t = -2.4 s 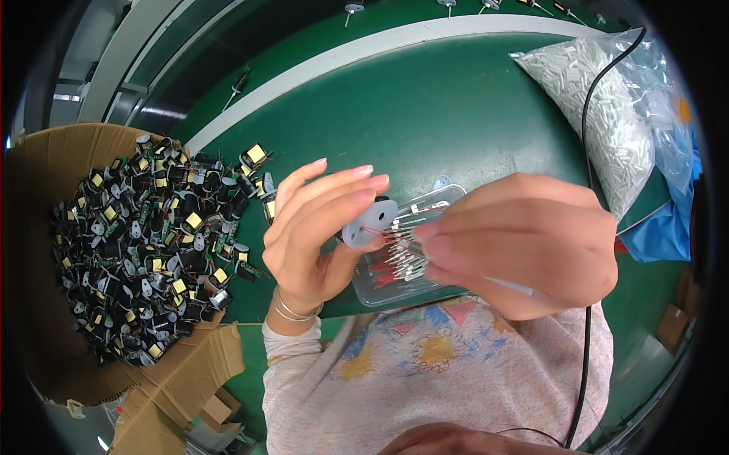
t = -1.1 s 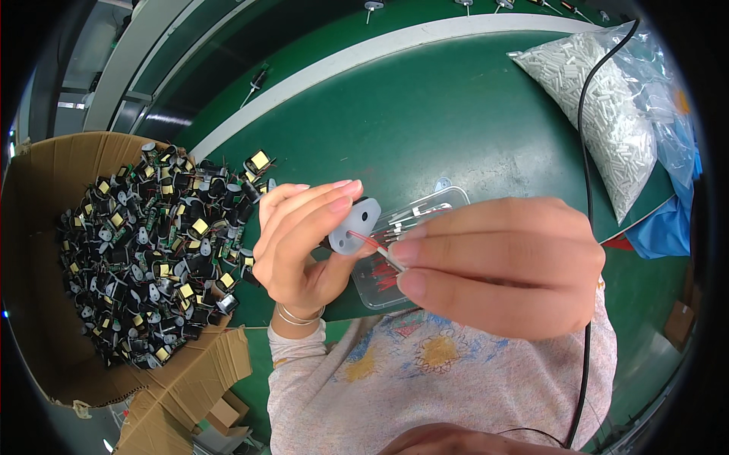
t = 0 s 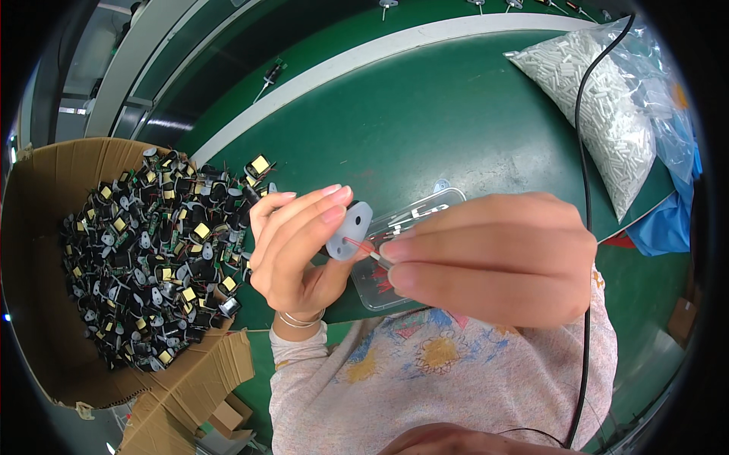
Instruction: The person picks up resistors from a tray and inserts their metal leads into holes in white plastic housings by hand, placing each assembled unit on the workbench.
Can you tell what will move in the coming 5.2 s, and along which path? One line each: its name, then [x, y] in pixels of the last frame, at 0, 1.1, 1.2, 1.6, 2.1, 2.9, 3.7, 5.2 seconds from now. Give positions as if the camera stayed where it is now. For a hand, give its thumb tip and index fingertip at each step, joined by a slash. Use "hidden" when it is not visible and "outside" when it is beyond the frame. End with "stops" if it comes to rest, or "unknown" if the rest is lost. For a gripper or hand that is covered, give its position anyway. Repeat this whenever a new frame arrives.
black housing with pale cap: [347, 230] [344, 226] [339, 232] [321, 218] [320, 54] [348, 26] stops
black housing with pale cap: [259, 167] [259, 167] [259, 167] [259, 167] [256, 163] [253, 158] [290, 204] [371, 220]
white resistor with red leads: [384, 262] [371, 220] [370, 173] [367, 79] [365, 39] [388, 16] stops
left hand: [377, 233]/[340, 207] [364, 238]/[335, 223] [366, 237]/[340, 227] [362, 229]/[343, 220] [278, 157]/[258, 142] [262, 165]/[251, 157] [309, 227]/[291, 166] [401, 231]/[358, 194]
right hand: [436, 286]/[416, 260] [417, 226]/[391, 213] [423, 226]/[394, 208] [409, 214]/[385, 209] [365, 37]/[360, 33] [425, 256]/[411, 249] [429, 239]/[417, 234] [467, 219]/[481, 187]

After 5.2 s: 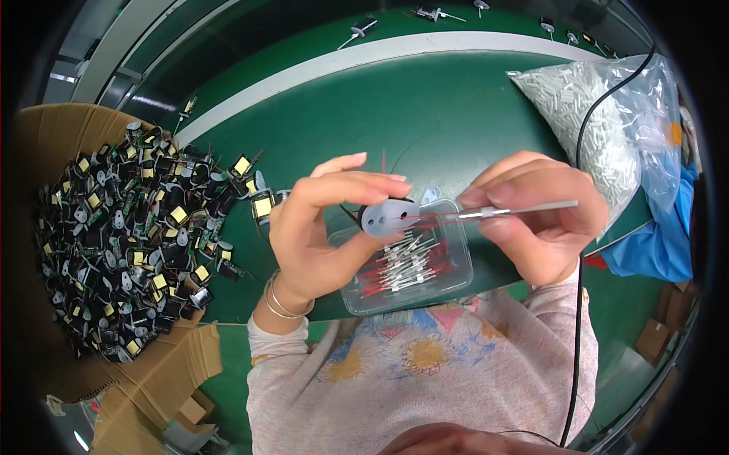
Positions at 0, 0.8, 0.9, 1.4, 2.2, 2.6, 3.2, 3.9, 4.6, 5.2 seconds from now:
black housing with pale cap: [385, 216] [379, 208] [379, 207] [376, 211] [371, 216] [369, 217] [379, 230] [382, 223] [375, 24] [375, 24]
black housing with pale cap: [241, 167] [241, 167] [241, 167] [241, 167] [241, 167] [241, 167] [241, 167] [241, 167] [241, 166] [257, 154]
white resistor with red leads: [492, 212] [474, 237] [472, 242] [463, 248] [464, 252] [455, 243] hidden hidden hidden hidden
left hand: [404, 232]/[370, 189] [397, 210]/[373, 192] [395, 208]/[371, 192] unknown
right hand: [482, 225]/[501, 196] [456, 240]/[471, 222] [453, 243]/[469, 225] [444, 245]/[459, 232] [444, 253]/[453, 237] [443, 241]/[458, 228] [428, 237]/[432, 230] [447, 218]/[424, 215] [397, 21]/[396, 17] [424, 239]/[410, 235]

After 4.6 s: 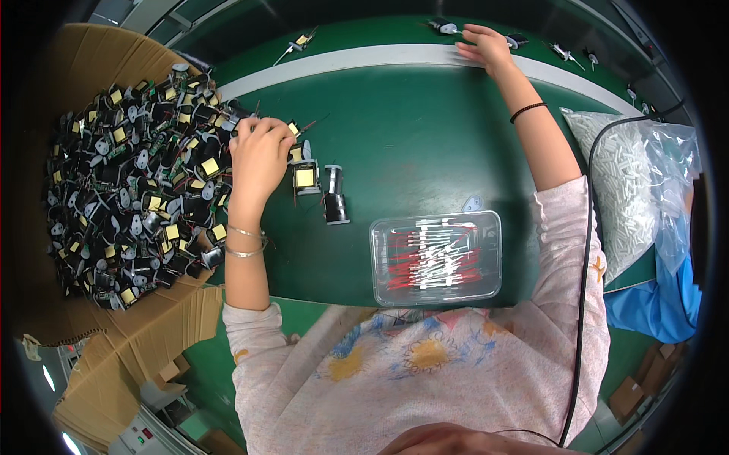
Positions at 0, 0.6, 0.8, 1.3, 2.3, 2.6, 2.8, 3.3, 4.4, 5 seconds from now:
black housing with pale cap: [290, 131] [304, 124] [312, 117] [423, 167] [467, 198] [467, 191] [466, 192] [475, 200] [473, 203] [468, 212]
white resistor with red leads: hidden hidden hidden [484, 245] [495, 161] [569, 170] [548, 221] [533, 215] [523, 240] [482, 218]
left hand: [290, 138]/[288, 136] [304, 135]/[297, 127] [308, 130]/[301, 122] [400, 182]/[375, 128] [452, 241]/[466, 190] [454, 239]/[455, 182] [451, 228]/[448, 166] [454, 224]/[449, 184] [453, 219]/[440, 186] [452, 235]/[435, 192]
right hand: [465, 30]/[463, 26] [458, 242]/[446, 235] [454, 249]/[442, 240] [482, 257]/[482, 228] [498, 170]/[497, 142] [561, 181]/[571, 154] [546, 223]/[569, 198] [531, 215]/[554, 197] [506, 274]/[523, 244] [491, 226]/[498, 216]

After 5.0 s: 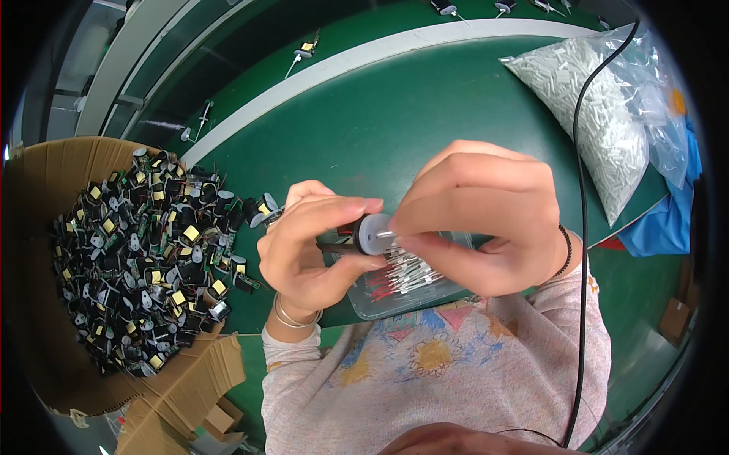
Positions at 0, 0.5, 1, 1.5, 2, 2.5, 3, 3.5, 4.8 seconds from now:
black housing with pale cap: [367, 234] [365, 219] [331, 82] hidden hidden hidden [460, 1] stops
black housing with pale cap: hidden [289, 216] [289, 216] [297, 209] [314, 170] [317, 235] [367, 258] [349, 216] [342, 219]
white resistor with red leads: [460, 17] [460, 17] [363, 62] [376, 57] [399, 49] [446, 37] [446, 37] [446, 37] hidden
white resistor with red leads: [388, 234] [374, 114] [365, 60] hidden hidden hidden [483, 11] stops
white resistor with red leads: hidden hidden hidden hidden hidden [394, 224] [395, 216] [437, 208] [379, 247]
left hand: [387, 249]/[348, 217] [384, 236]/[357, 225] [297, 152]/[271, 129] [309, 205]/[292, 197] [330, 175]/[315, 146] [338, 265]/[327, 219] [375, 289]/[376, 239] [369, 228]/[344, 195] [346, 215]/[331, 201]
right hand: [416, 233]/[410, 225] [424, 236]/[397, 213] [361, 65]/[356, 60] [380, 64]/[375, 40] [418, 248]/[409, 238] [423, 227]/[410, 212] [405, 228]/[398, 207] [433, 219]/[444, 181] [425, 284]/[404, 250]

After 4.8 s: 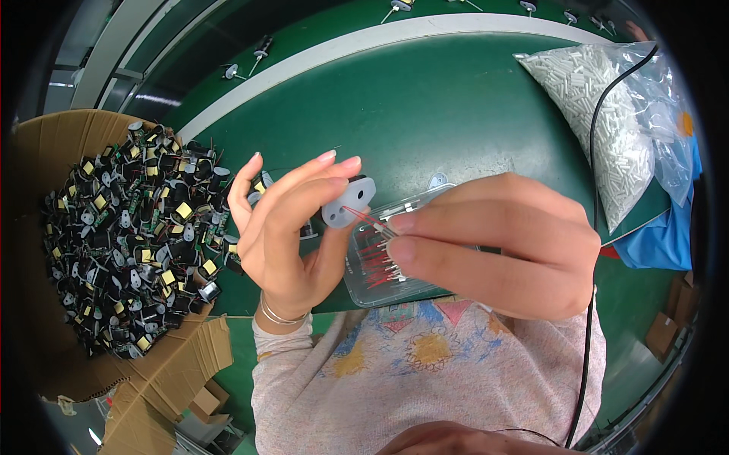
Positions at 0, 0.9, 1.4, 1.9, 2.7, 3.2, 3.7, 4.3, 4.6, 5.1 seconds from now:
black housing with pale cap: [347, 201] [346, 202] [358, 213] [355, 216] [358, 225] [329, 93] [391, 6] stops
black housing with pale cap: [295, 228] [295, 228] [295, 228] [295, 228] [295, 228] [295, 228] [295, 228] [309, 179] [328, 200] [338, 191]
white resistor with red leads: [390, 233] [389, 224] [451, 216] [373, 227] [351, 99] [347, 80] [362, 63] [385, 39] [400, 26] [400, 26]
left hand: [351, 197]/[337, 181] [347, 196]/[338, 182] [354, 208]/[351, 188] [372, 239]/[323, 210] [385, 249]/[340, 237] [308, 132]/[278, 108] [306, 245]/[303, 213] [347, 196]/[323, 165] [365, 236]/[323, 170] [376, 212]/[338, 161]
right hand: [435, 276]/[419, 238] [436, 248]/[415, 225] [407, 235]/[389, 222] [431, 223]/[402, 208] [422, 216]/[396, 217] [365, 70]/[360, 64] [400, 14]/outside [401, 245]/[392, 235] stops

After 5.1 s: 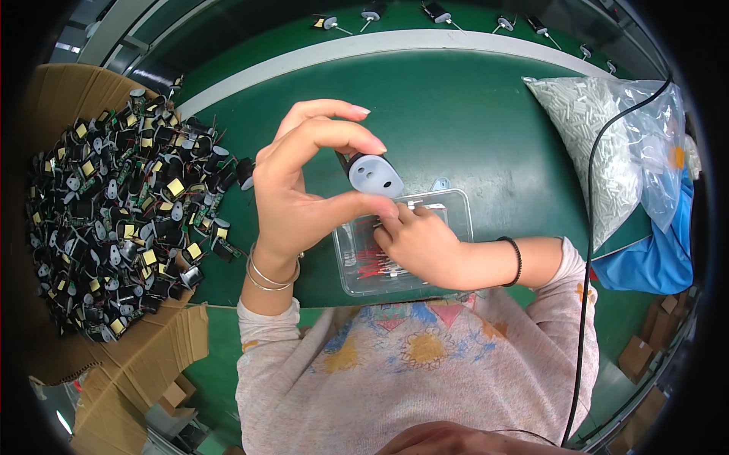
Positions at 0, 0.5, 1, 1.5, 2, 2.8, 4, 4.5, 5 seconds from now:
black housing with pale cap: [371, 174] [366, 165] [334, 186] [386, 217] [409, 215] [401, 193] [392, 193] stops
white resistor with red leads: hidden hidden [418, 191] [428, 185] [529, 137] [470, 231] [441, 228] [451, 231] [444, 232]
left hand: [399, 203]/[372, 146] [396, 199]/[365, 139] [358, 234]/[335, 158] [392, 264]/[394, 207] [419, 272]/[416, 205] [426, 215]/[382, 170] [413, 204]/[370, 178] stops
right hand: [398, 244]/[394, 234] [407, 239]/[403, 227] [431, 206]/[425, 193] [448, 191]/[444, 180] [521, 144]/[528, 117] [468, 231]/[486, 211] [458, 230]/[470, 218] [454, 235]/[467, 219] [476, 269]/[468, 226]

